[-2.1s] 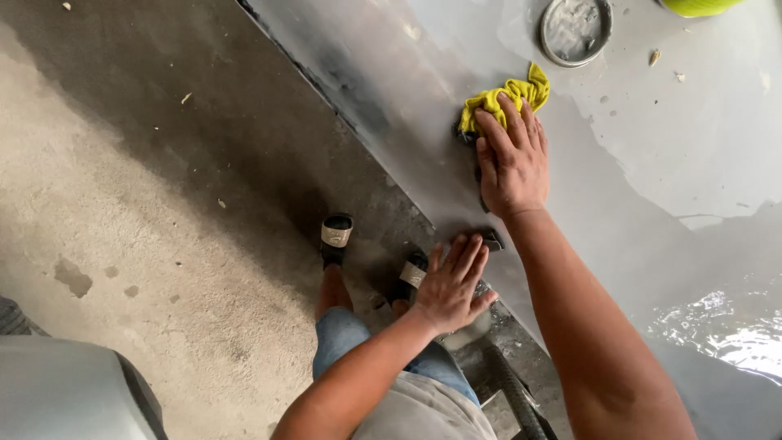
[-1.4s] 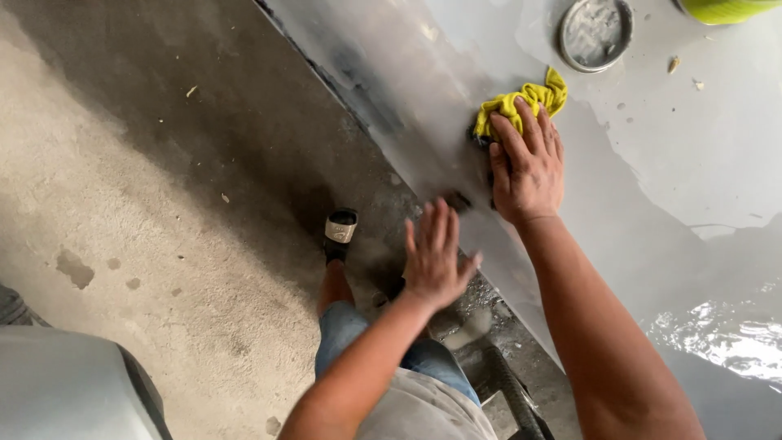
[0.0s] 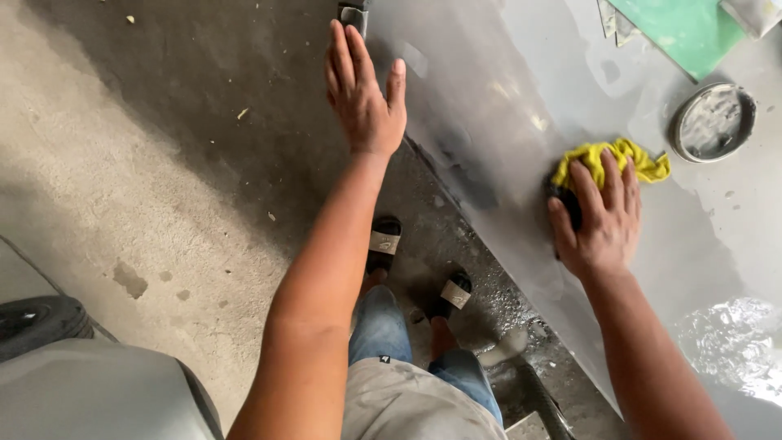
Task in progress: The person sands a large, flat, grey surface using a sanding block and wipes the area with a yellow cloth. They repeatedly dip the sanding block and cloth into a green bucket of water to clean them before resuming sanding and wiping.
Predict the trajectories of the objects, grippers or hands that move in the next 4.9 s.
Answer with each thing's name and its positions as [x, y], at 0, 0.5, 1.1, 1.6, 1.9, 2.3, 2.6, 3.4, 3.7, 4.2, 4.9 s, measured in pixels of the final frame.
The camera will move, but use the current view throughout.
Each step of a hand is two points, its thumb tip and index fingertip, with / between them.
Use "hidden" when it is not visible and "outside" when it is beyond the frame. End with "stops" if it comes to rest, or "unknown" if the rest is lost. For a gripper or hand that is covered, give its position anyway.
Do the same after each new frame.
yellow and dark grey cloth: [599, 167] [540, 103] [536, 97] [537, 97] [537, 99] [535, 97] [532, 96] [533, 96] [533, 96] [533, 98] [442, 56]
small dark sanding block: [352, 22] [319, 23] [365, 92] [377, 120] [342, 68] [346, 70] [342, 70] [380, 127] [346, 69] [352, 72] [403, 139]
left hand: [399, 69]/[350, 32] [374, 59]/[323, 31] [395, 122]/[363, 91] [375, 115]/[354, 115] [339, 62]/[341, 71] [340, 62]/[348, 91] [336, 59]/[341, 90] [370, 111]/[375, 135] [338, 58]/[351, 81] [346, 70]/[356, 90] [401, 132]/[398, 151]
right hand: [554, 203]/[574, 166] [497, 145]/[510, 104] [494, 141]/[507, 100] [494, 139]/[508, 99] [495, 142]/[508, 102] [494, 140]/[507, 100] [492, 141]/[503, 101] [493, 141]/[505, 100] [493, 142]/[505, 99] [497, 141]/[507, 101] [418, 81]/[415, 43]

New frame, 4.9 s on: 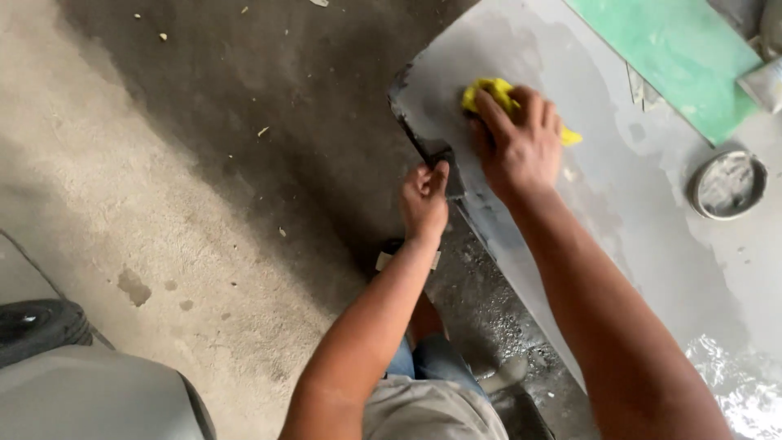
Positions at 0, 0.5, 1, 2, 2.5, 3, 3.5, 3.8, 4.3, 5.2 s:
yellow and dark grey cloth: [503, 104] [505, 90] [507, 88] [509, 95] stops
small dark sanding block: [445, 171] [423, 163] [414, 156] [418, 170] [391, 159] [383, 126] [382, 108] [406, 160] [427, 191] [464, 255]
left hand: [446, 164]/[437, 181] [417, 150]/[415, 170] [411, 147]/[408, 165] [422, 169]/[415, 190] [395, 149]/[393, 164] [377, 118]/[377, 131] [386, 108]/[380, 121] [405, 153]/[401, 167] [430, 188]/[422, 197] [470, 246]/[462, 246]

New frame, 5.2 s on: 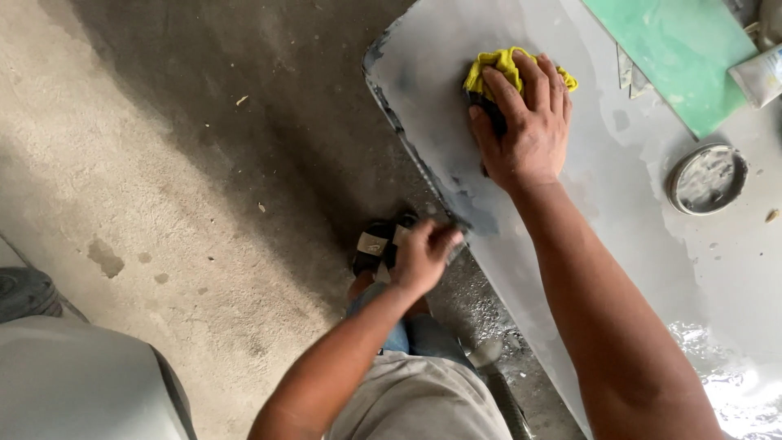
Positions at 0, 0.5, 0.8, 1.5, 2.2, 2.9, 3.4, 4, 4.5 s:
yellow and dark grey cloth: [510, 76] [512, 78] [514, 88] [467, 208] [383, 417] outside outside outside outside
small dark sanding block: [450, 240] [386, 122] [398, 28] [414, 206] outside outside outside outside outside
left hand: [456, 231]/[448, 229] [383, 116]/[376, 121] [403, 21]/[386, 21] [424, 203]/[414, 195] outside outside outside outside outside
right hand: [476, 113]/[486, 72] [484, 118]/[495, 79] [495, 115]/[507, 76] [468, 237]/[489, 225] outside outside outside outside outside

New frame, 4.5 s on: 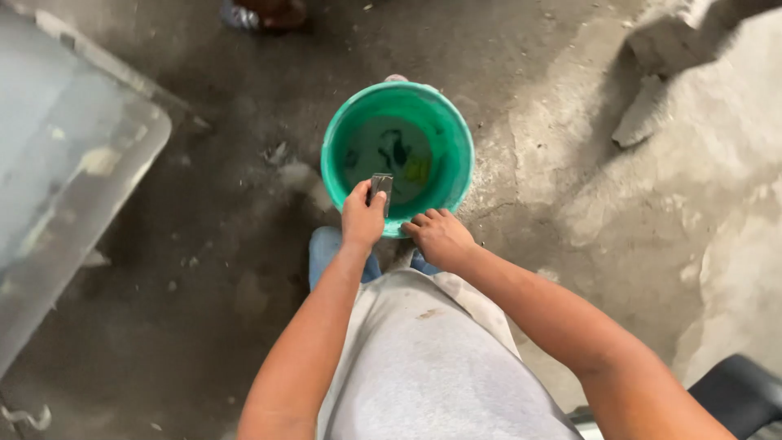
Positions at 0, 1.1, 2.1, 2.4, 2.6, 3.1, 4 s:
yellow and dark grey cloth: [412, 164] [403, 184] [391, 162] [398, 173] [397, 179] [394, 205] [377, 165]
small dark sanding block: [381, 192] [377, 175] [361, 182] [364, 182] [372, 180] [377, 170] [347, 189]
left hand: [384, 193]/[382, 184] [379, 174]/[373, 163] [362, 180]/[356, 170] [365, 180]/[362, 172] [371, 178]/[369, 168] [375, 171]/[372, 160] [341, 187]/[341, 175]
right hand: [421, 247]/[409, 233] [412, 190]/[405, 178] [395, 173]/[396, 158] [404, 190]/[402, 185] [398, 192]/[396, 187] [406, 211]/[401, 207] [391, 151]/[387, 145]

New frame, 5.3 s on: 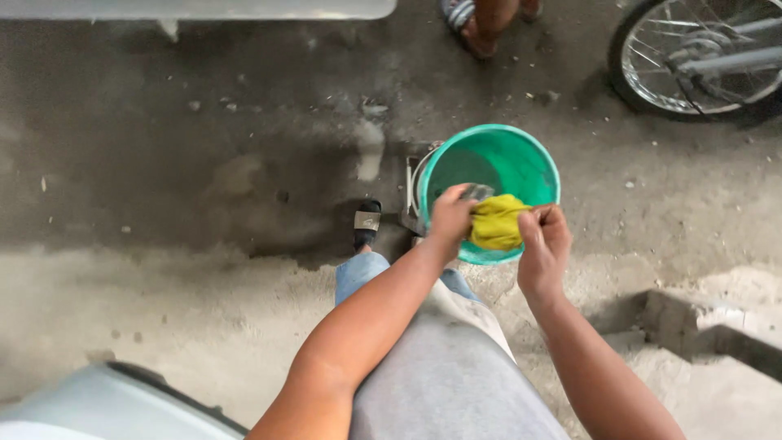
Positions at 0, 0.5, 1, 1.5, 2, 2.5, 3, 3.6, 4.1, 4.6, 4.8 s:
yellow and dark grey cloth: [499, 222] [378, 206] [110, 149] outside outside outside outside outside outside outside outside
small dark sanding block: [477, 194] [358, 194] [108, 151] outside outside outside outside outside outside outside outside
left hand: [472, 202]/[475, 187] [364, 201]/[359, 187] [109, 155]/[105, 146] outside outside outside outside outside [27, 12]/outside outside outside
right hand: [518, 226]/[519, 230] [380, 186]/[383, 182] [94, 143]/[108, 120] outside outside outside [2, 25]/outside outside outside outside outside

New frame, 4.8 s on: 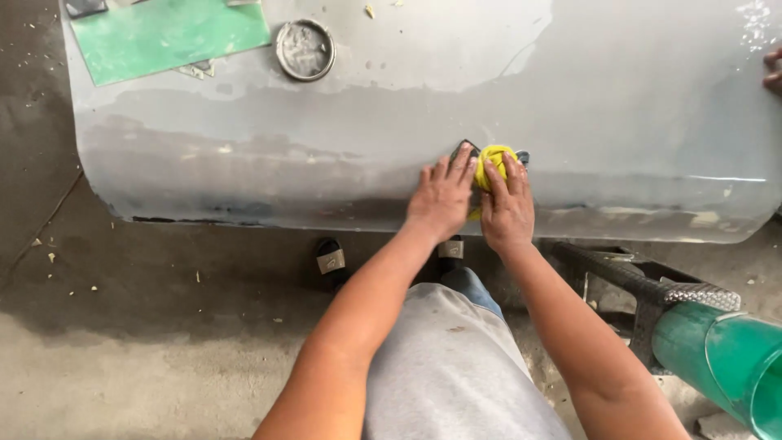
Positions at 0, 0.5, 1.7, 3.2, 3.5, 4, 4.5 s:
yellow and dark grey cloth: [497, 167] [503, 181] [311, 152] [384, 147] [368, 166] [333, 154] [333, 157]
small dark sanding block: [466, 155] [440, 160] [386, 163] [502, 143] [450, 186] [413, 183] [372, 164]
left hand: [453, 182]/[463, 149] [446, 202]/[443, 159] [341, 175]/[313, 142] [398, 177]/[390, 142] [374, 194]/[373, 161] [348, 180]/[336, 148] [348, 183]/[335, 149]
right hand: [485, 192]/[487, 162] [490, 189]/[505, 164] [372, 213]/[380, 176] [474, 173]/[493, 147] [437, 230]/[442, 199] [410, 224]/[411, 195] [377, 208]/[378, 177]

